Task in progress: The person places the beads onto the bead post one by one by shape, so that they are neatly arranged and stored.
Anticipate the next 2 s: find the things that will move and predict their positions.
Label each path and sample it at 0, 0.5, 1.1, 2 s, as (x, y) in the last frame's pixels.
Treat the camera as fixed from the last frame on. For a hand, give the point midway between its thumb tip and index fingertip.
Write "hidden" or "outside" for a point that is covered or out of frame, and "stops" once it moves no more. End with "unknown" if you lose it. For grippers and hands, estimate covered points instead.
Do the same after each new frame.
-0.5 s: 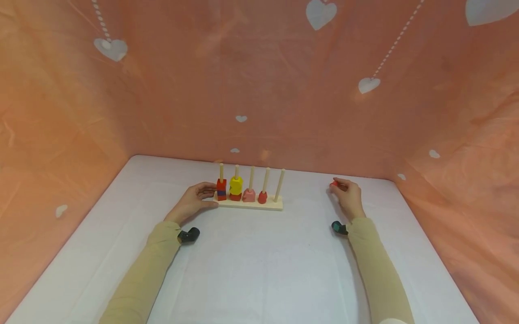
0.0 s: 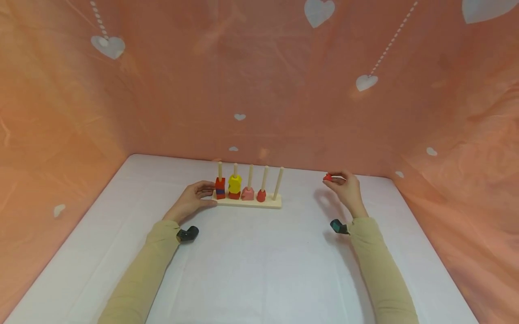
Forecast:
red heart-shaped bead: (328, 177) (310, 169) (284, 160) (265, 178)
right hand: (324, 178) (304, 171) (278, 161) (261, 179)

